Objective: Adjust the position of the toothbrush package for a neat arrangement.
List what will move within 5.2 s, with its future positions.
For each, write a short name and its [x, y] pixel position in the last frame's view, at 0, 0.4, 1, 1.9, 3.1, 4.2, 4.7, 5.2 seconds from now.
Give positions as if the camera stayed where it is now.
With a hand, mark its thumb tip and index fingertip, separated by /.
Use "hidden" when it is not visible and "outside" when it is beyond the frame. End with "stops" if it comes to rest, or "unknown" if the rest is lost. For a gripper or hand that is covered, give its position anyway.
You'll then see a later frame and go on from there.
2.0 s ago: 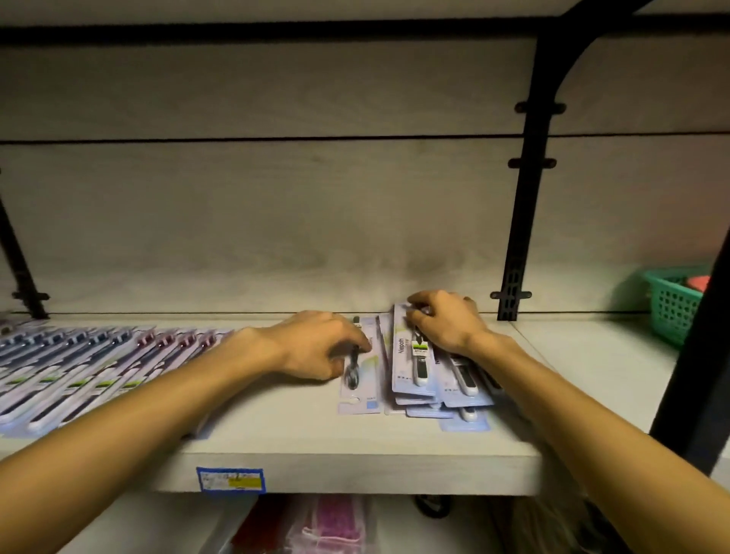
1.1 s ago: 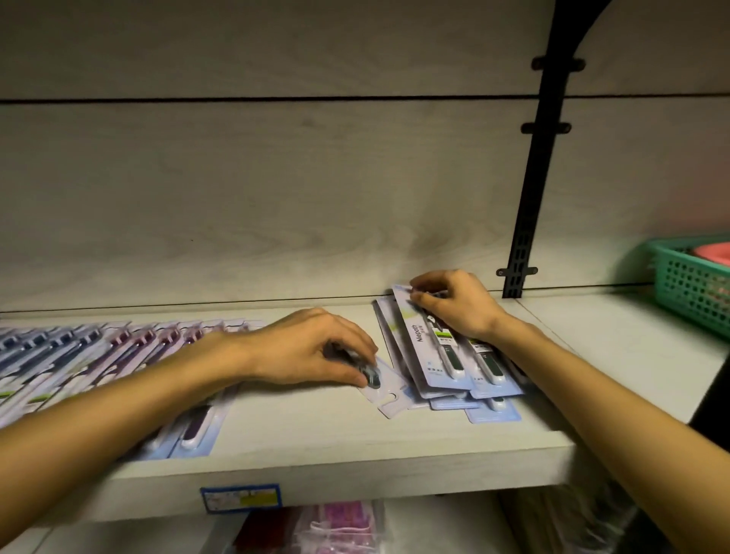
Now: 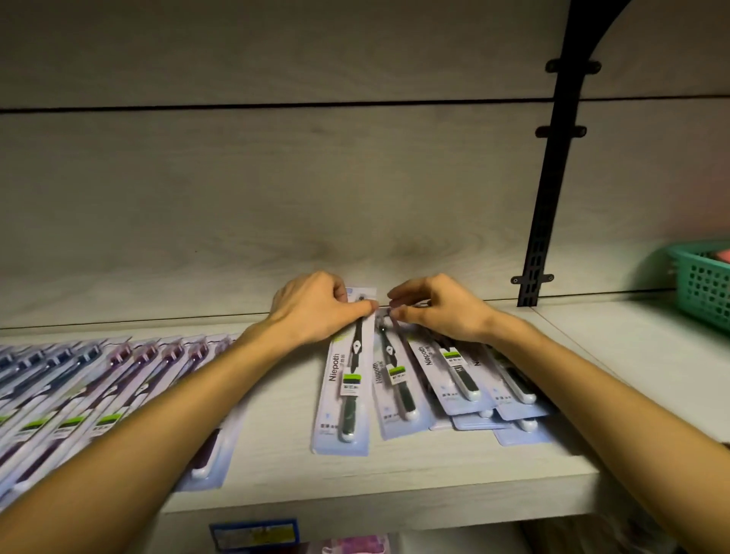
green toothbrush pack: [348, 375] [361, 389] [363, 394] [324, 405] [312, 403] [306, 411] stops
green toothbrush pack: [396, 371] [388, 379] [390, 384] [367, 400] [350, 398] stops
green toothbrush pack: [449, 356] [449, 356] [430, 373] [402, 388] [387, 401] [396, 423] [396, 423] [388, 401]
green toothbrush pack: hidden hidden hidden [423, 363] [421, 366] [330, 303] [395, 366] [440, 372]
left hand: [377, 302]/[333, 310] [371, 322]/[322, 332] [382, 334]/[375, 319] [370, 339]/[366, 329] [373, 331]/[364, 315] [278, 285]/[286, 291] [374, 366]/[372, 365] [382, 346]/[365, 338]
right hand: [392, 313]/[392, 298] [415, 312]/[412, 299] [409, 323]/[404, 303] [418, 305]/[418, 290] [394, 331]/[414, 332] [403, 314]/[392, 299] [394, 317]/[402, 318] [406, 325]/[408, 313]

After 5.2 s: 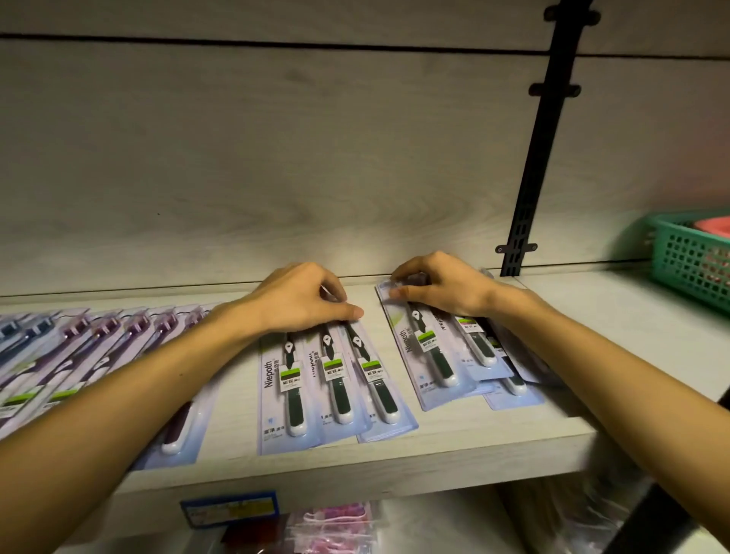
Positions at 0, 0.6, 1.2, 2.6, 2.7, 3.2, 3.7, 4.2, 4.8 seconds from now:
green toothbrush pack: [424, 340] [405, 357] [405, 356] [399, 367] stops
green toothbrush pack: [470, 331] [470, 331] [443, 340] [426, 347] [427, 356] [434, 351] [430, 364] stops
green toothbrush pack: hidden [497, 353] [497, 353] [473, 338] [471, 340] [466, 339] [465, 342] [460, 346] [449, 356]
green toothbrush pack: hidden hidden hidden [520, 373] [520, 373] [520, 373] [520, 373] [501, 351] [488, 361]
green toothbrush pack: hidden hidden [523, 342] [523, 342] [523, 342] [523, 342] [523, 324] [554, 327] [531, 358]
left hand: [365, 315]/[347, 307] [362, 308]/[349, 303] [397, 303]/[385, 289] [400, 295]/[390, 293] [401, 299]/[391, 297] [411, 292]/[401, 288] [453, 287]/[429, 275] [462, 301]/[451, 290] [454, 305]/[449, 289]
right hand: [390, 293]/[392, 281] [380, 294]/[374, 284] [416, 294]/[419, 292] [434, 288]/[429, 285] [434, 288]/[429, 286] [450, 258]/[444, 253] [491, 281]/[489, 286] [516, 280]/[501, 267] [482, 270]/[477, 266]

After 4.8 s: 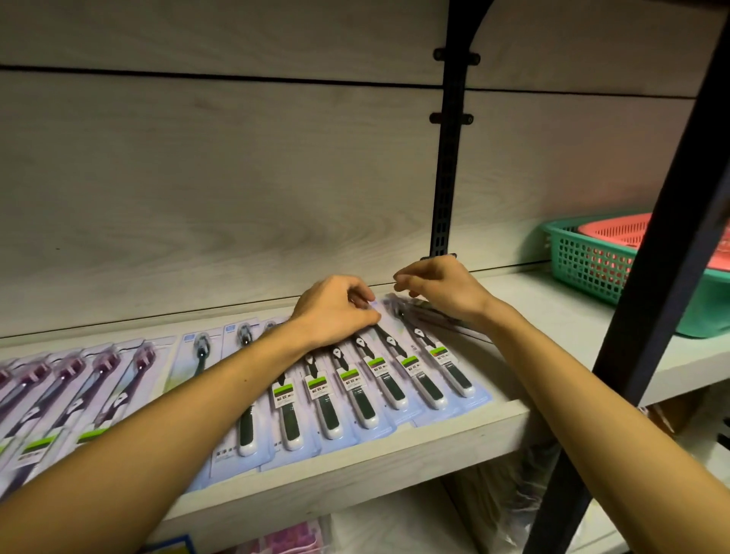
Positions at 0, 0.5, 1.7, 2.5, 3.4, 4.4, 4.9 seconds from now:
green toothbrush pack: [439, 355] [439, 355] [439, 355] [439, 355] [439, 355] [439, 355] [451, 365]
green toothbrush pack: [462, 326] [458, 320] [348, 327] [402, 330] [415, 322] [472, 352] [468, 358]
left hand: [381, 317]/[376, 303] [387, 319]/[385, 303] [328, 310]/[326, 304] [374, 298]/[375, 303] [400, 301]/[400, 302] [416, 314]/[404, 308] [354, 337]/[337, 306]
right hand: [405, 281]/[401, 278] [441, 310]/[449, 307] [381, 295]/[376, 281] [425, 284]/[430, 290] [424, 290]/[451, 294] [427, 308]/[429, 310] [410, 326]/[412, 324]

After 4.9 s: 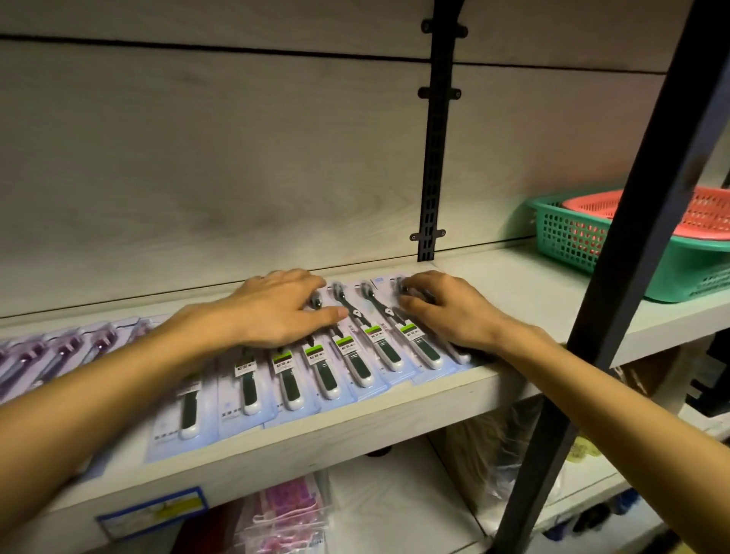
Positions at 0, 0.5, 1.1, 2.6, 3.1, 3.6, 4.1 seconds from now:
green toothbrush pack: [188, 391] [188, 391] [188, 391] [228, 356] [248, 342] [257, 348] [257, 348]
green toothbrush pack: [245, 368] [254, 362] [262, 364] [281, 350] [291, 342] stops
green toothbrush pack: [283, 361] [293, 354] [295, 350] [311, 337] [322, 340] stops
green toothbrush pack: [316, 354] [323, 348] [323, 346] [338, 330] [351, 335] stops
green toothbrush pack: [346, 344] [353, 340] [356, 347] [362, 327] [378, 330] stops
green toothbrush pack: [375, 334] [375, 334] [381, 337] [387, 330] [404, 325] stops
green toothbrush pack: [411, 331] [407, 329] [406, 330] [412, 329] [433, 319] [424, 318] [424, 318]
green toothbrush pack: [440, 331] [430, 320] [429, 323] [433, 327] [453, 315] [445, 314] [445, 314]
green toothbrush pack: [456, 326] [450, 315] [456, 320] [458, 324] [472, 310] [466, 310] [466, 310]
left hand: [348, 308]/[329, 281] [347, 324]/[338, 289] [367, 370]/[327, 321] [241, 359]/[245, 342] [333, 374]/[316, 324] [369, 401]/[328, 330] [390, 419]/[356, 337]
right hand: [401, 298]/[403, 296] [397, 306]/[394, 302] [391, 340]/[387, 315] [284, 363]/[298, 336] [418, 308]/[437, 291] [407, 323]/[414, 293] [407, 339]/[409, 296]

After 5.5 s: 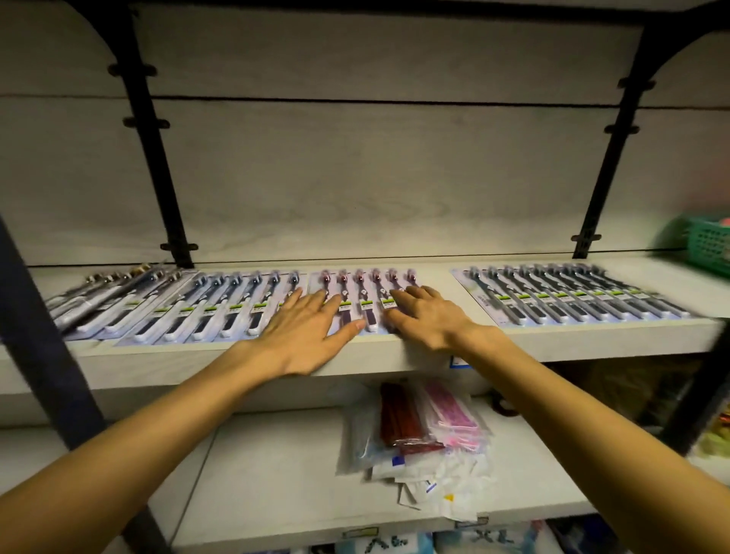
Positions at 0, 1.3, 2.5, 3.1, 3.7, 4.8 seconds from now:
brown toothbrush pack: hidden hidden hidden [37, 312] [17, 317] outside
brown toothbrush pack: hidden hidden hidden [26, 302] [71, 314] [23, 316]
brown toothbrush pack: hidden hidden hidden [34, 297] [87, 310] [95, 317]
brown toothbrush pack: hidden hidden hidden [55, 294] [98, 301] [56, 301]
brown toothbrush pack: hidden hidden hidden [72, 301] [108, 300] [61, 295]
left hand: [361, 323]/[345, 291] [291, 402]/[303, 333] outside [6, 308]/[46, 311] [35, 284]/[63, 272] [88, 267]/[98, 283]
right hand: [386, 315]/[392, 308] [326, 354]/[340, 308] outside/[29, 291] [3, 318]/[24, 326] [74, 296]/[111, 301] [55, 292]/[62, 319]

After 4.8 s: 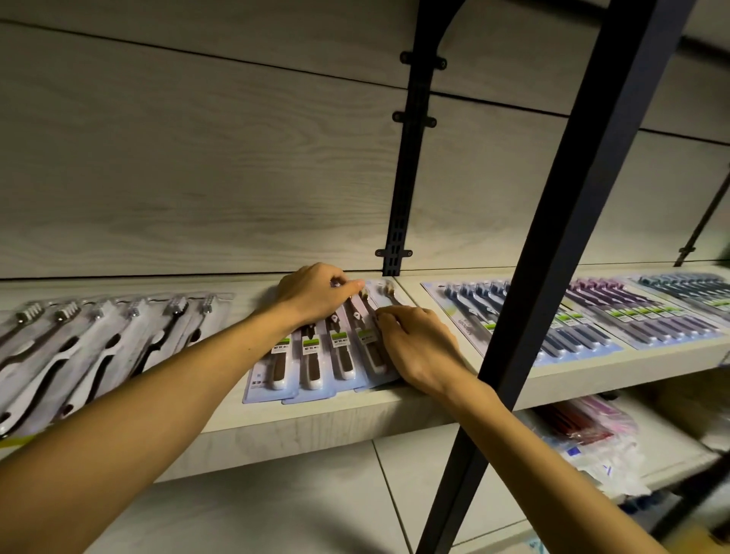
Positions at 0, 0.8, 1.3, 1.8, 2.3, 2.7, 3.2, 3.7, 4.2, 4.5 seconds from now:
brown toothbrush pack: [277, 346] [277, 346] [277, 346] [277, 346] [254, 348] [271, 336] [280, 339] [295, 342] [283, 344] [283, 344]
brown toothbrush pack: [310, 344] [310, 344] [310, 344] [310, 344] [297, 347] [301, 340] [315, 341] [325, 341] [315, 342] [315, 342]
brown toothbrush pack: [339, 338] [333, 341] [333, 341] [333, 341] [332, 341] [333, 343] [345, 348] [354, 349] [347, 347] [347, 347]
brown toothbrush pack: [386, 320] [388, 326] [381, 323] [385, 325] [383, 328] [381, 332] [389, 328] [400, 332] stops
brown toothbrush pack: [404, 313] [410, 322] [412, 321] [404, 318] [403, 324] [401, 328] [410, 325] [423, 331] stops
left hand: [363, 278]/[350, 294] [376, 299]/[361, 292] [372, 287]/[365, 293] [374, 289]/[361, 289] [332, 302]/[317, 283] [340, 340]/[317, 307] [351, 377]/[325, 325] [352, 380]/[334, 327] [366, 395]/[352, 337] [368, 458]/[354, 365]
right hand: [386, 310]/[385, 340] [382, 322]/[389, 333] [375, 331]/[387, 334] [371, 324]/[372, 324] [365, 342]/[364, 321] [363, 347]/[350, 332] [369, 351]/[359, 334] [375, 361]/[367, 333] [376, 368]/[365, 329] [392, 408]/[387, 350]

